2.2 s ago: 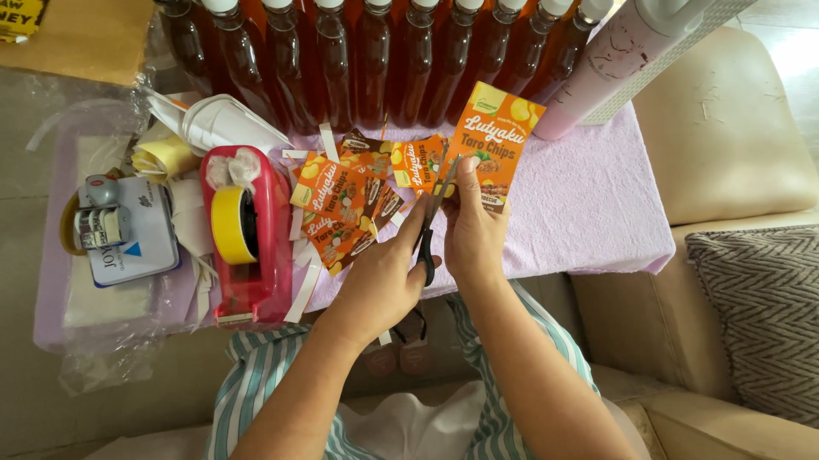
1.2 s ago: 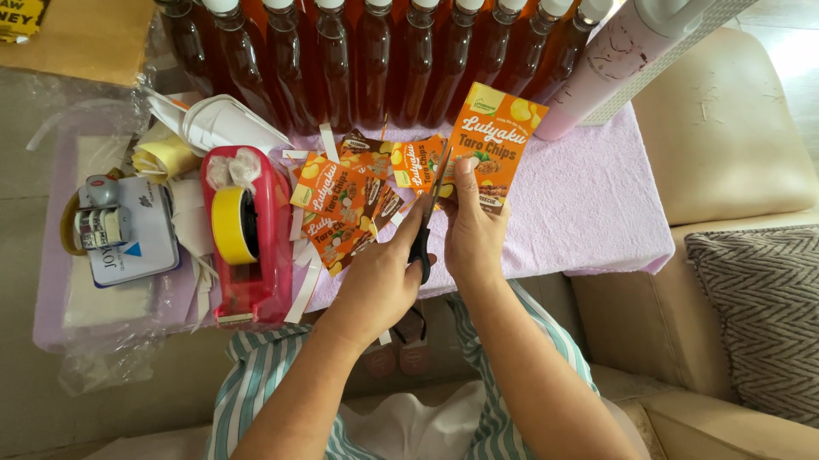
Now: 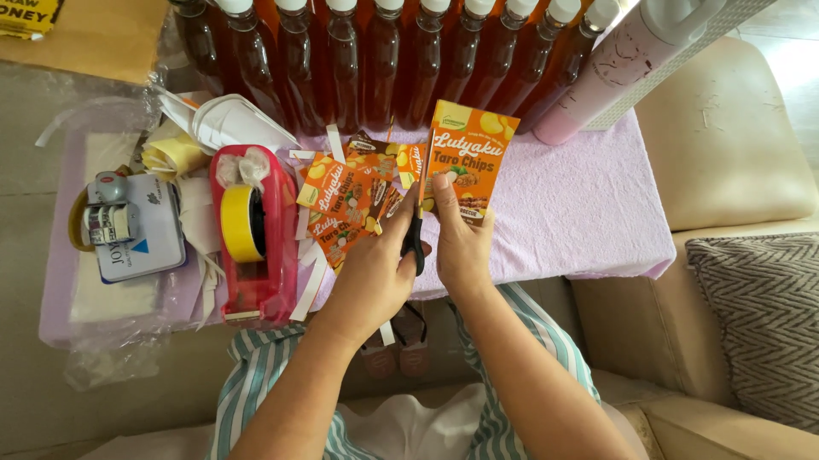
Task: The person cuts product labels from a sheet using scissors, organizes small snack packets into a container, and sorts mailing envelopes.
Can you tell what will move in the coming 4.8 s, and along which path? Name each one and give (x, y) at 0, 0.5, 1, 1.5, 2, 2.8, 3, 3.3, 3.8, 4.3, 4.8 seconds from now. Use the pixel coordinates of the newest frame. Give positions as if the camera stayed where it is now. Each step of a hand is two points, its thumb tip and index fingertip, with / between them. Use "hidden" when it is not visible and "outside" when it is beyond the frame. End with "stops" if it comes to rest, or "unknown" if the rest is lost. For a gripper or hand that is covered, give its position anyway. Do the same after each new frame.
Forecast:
black-handled scissors: (417, 211) (403, 203) (405, 202) (384, 190) (331, 149) (414, 215) (414, 213) (410, 213) (411, 212) stops
orange Taro Chips label: (467, 157) (444, 168) (444, 168) (435, 171) (421, 176) (493, 155) (490, 157) (487, 158) (488, 159) (490, 160) (482, 165)
left hand: (429, 254)/(416, 189) (421, 245)/(396, 167) (422, 247)/(397, 171) (413, 225)/(383, 159) (357, 193)/(314, 141) (433, 258)/(409, 201) (426, 254)/(405, 199) (420, 253)/(401, 201) (421, 250)/(403, 198) stops
right hand: (437, 168)/(436, 170) (416, 182)/(416, 182) (416, 184)/(414, 186) (407, 188)/(403, 202) (413, 204)/(420, 200) (440, 175)/(443, 172) (433, 175)/(437, 170) (432, 176)/(436, 170) (433, 177)/(437, 171) (434, 175)/(438, 171) (433, 186)/(435, 183)

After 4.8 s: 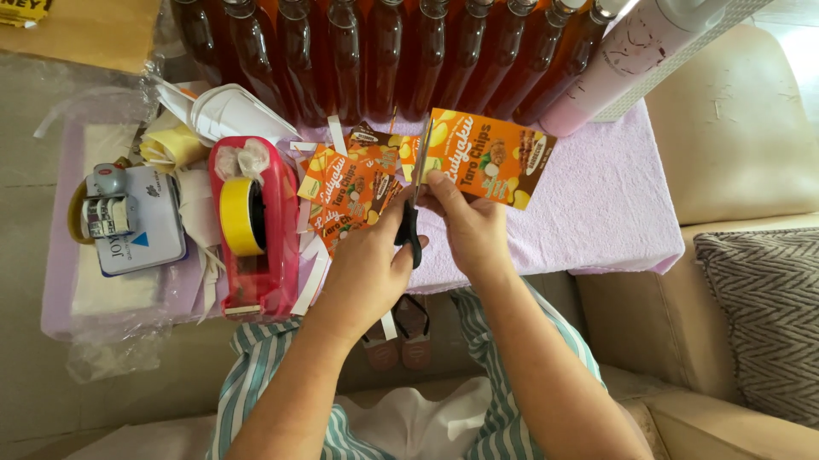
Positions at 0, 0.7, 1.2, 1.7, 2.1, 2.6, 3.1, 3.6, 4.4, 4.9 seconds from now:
black-handled scissors: (413, 199) (409, 196) (406, 194) (371, 179) (321, 159) (366, 181) (354, 185) stops
orange Taro Chips label: (486, 157) (477, 163) (468, 166) (459, 163) (446, 168) stops
clear plastic pack of kraft pouches with Raw Honey sticker: (77, 28) (77, 28) (77, 28) (77, 28) (77, 28) (77, 28) (77, 28) outside outside (147, 411)
left hand: (424, 241)/(410, 192) (416, 240)/(403, 196) (415, 236)/(399, 198) (404, 225)/(379, 190) (350, 199)/(317, 190) (365, 215)/(356, 216) (95, 154)/(27, 128) (58, 47)/(57, 49) outside unknown
right hand: (437, 179)/(438, 176) (425, 181)/(427, 180) (414, 182)/(416, 182) (413, 177)/(416, 181) (365, 190)/(357, 201) (420, 227)/(405, 227) (467, 367)/(467, 355) (473, 329)/(466, 330) (474, 346)/(464, 337) (633, 405)/(612, 276)

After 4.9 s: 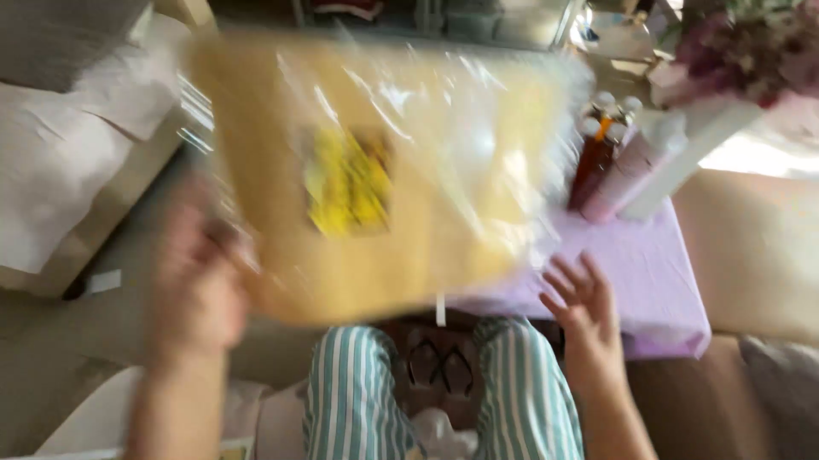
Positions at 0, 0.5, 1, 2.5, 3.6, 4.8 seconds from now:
clear plastic pack of kraft pouches with Raw Honey sticker: (384, 172) (503, 396) (485, 403) (485, 408) (497, 410) (483, 406)
kraft paper pouch with window: hidden hidden hidden (349, 225) (541, 257) (541, 257)
left hand: (242, 245)/(204, 182) (394, 369)/(381, 335) (413, 393)/(392, 378) (332, 271)/(310, 260) (367, 328)/(378, 316) (391, 378)/(372, 375)
right hand: (575, 311)/(583, 258) (564, 401)/(576, 382) (530, 402)/(544, 394) (569, 416)/(572, 385) (562, 421)/(580, 388) (563, 407)/(573, 381)

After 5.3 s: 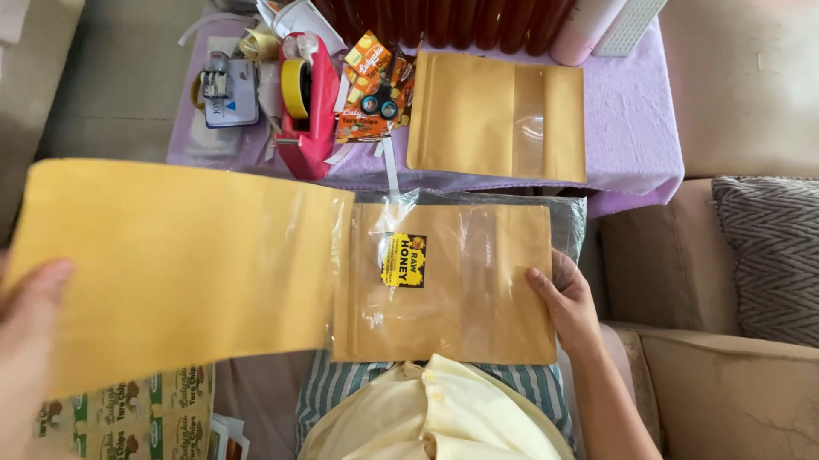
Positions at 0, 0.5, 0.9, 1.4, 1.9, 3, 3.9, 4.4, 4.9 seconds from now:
kraft paper pouch with window: (179, 268) (267, 64) (526, 72) (512, 119) stops
kraft paper pouch with window: hidden hidden hidden hidden hidden hidden hidden (260, 286) (269, 122)
left hand: (76, 261)/(56, 254) (210, 43)/(206, 51) (424, 38)/(418, 41) (331, 193)/(332, 177) (327, 263)/(327, 236) (349, 266)/(331, 237) (350, 261)/(336, 263) (166, 266)/(159, 263) (117, 38)/(183, 9)
right hand: (533, 273)/(530, 253) (527, 273)/(532, 258) (526, 272)/(532, 256) (513, 272)/(529, 253) (501, 273)/(519, 257) (496, 273)/(515, 258) (499, 271)/(519, 253) (523, 268)/(527, 257) (515, 280)/(530, 255)

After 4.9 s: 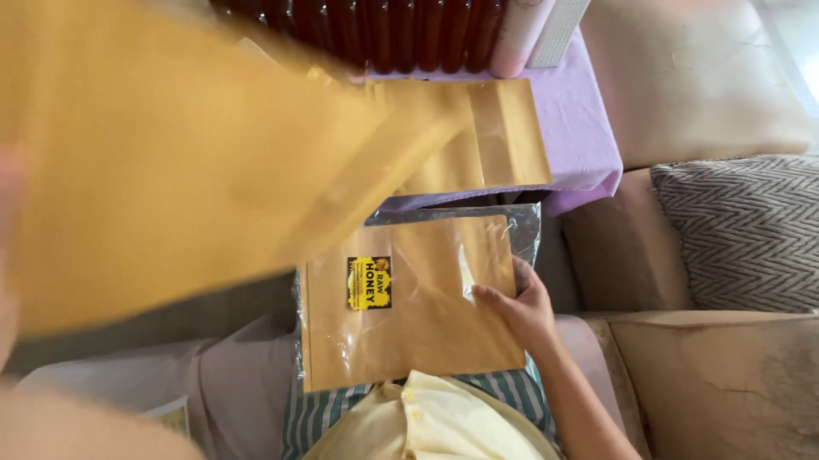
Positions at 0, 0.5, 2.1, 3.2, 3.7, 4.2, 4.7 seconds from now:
clear plastic pack of kraft pouches with Raw Honey sticker: (412, 300) (426, 297) hidden hidden hidden hidden outside
kraft paper pouch with window: (205, 166) (484, 103) (472, 139) stops
clear plastic container: (155, 5) (155, 5) (155, 5) (175, 7) (141, 5) outside (42, 108)
left hand: (33, 104)/(107, 67) (385, 71)/(371, 53) unknown
right hand: (479, 287)/(492, 261) (483, 287)/(495, 262) (409, 264)/(403, 236) (481, 262)/(479, 248) (469, 258)/(471, 243) (438, 236)/(438, 224) (399, 202)/(393, 188)

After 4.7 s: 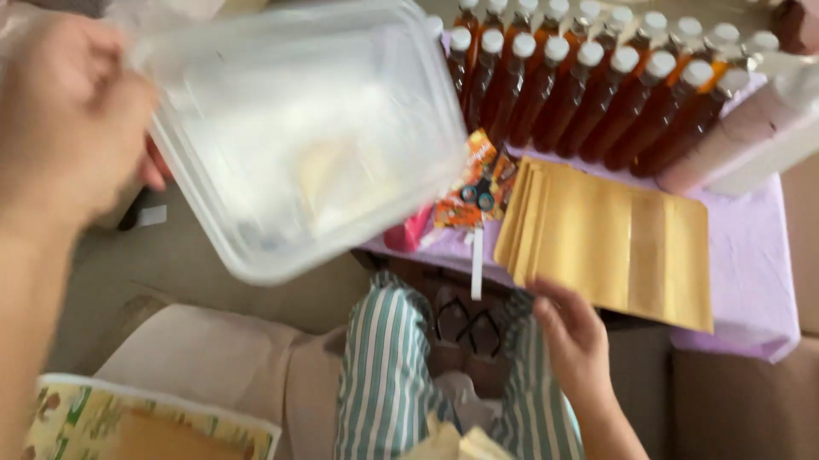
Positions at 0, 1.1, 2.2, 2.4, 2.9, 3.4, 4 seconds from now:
clear plastic container: (305, 147) (531, 437) (496, 402) stops
clear plastic container lid: (297, 134) (534, 450) (210, 393) outside outside stops
small plastic bag of labels marked 200 grams: hidden hidden (519, 442) (518, 447) outside (536, 437) (530, 430)
left hand: (142, 86)/(148, 66) (386, 373)/(392, 337) outside outside outside (477, 436)/(507, 416) (481, 414)/(487, 398)
right hand: (549, 306)/(542, 285) outside/(675, 433) (532, 454)/(528, 369) (531, 445)/(525, 392) (534, 439)/(541, 429) (583, 435)/(579, 438) (559, 453)/(576, 392)

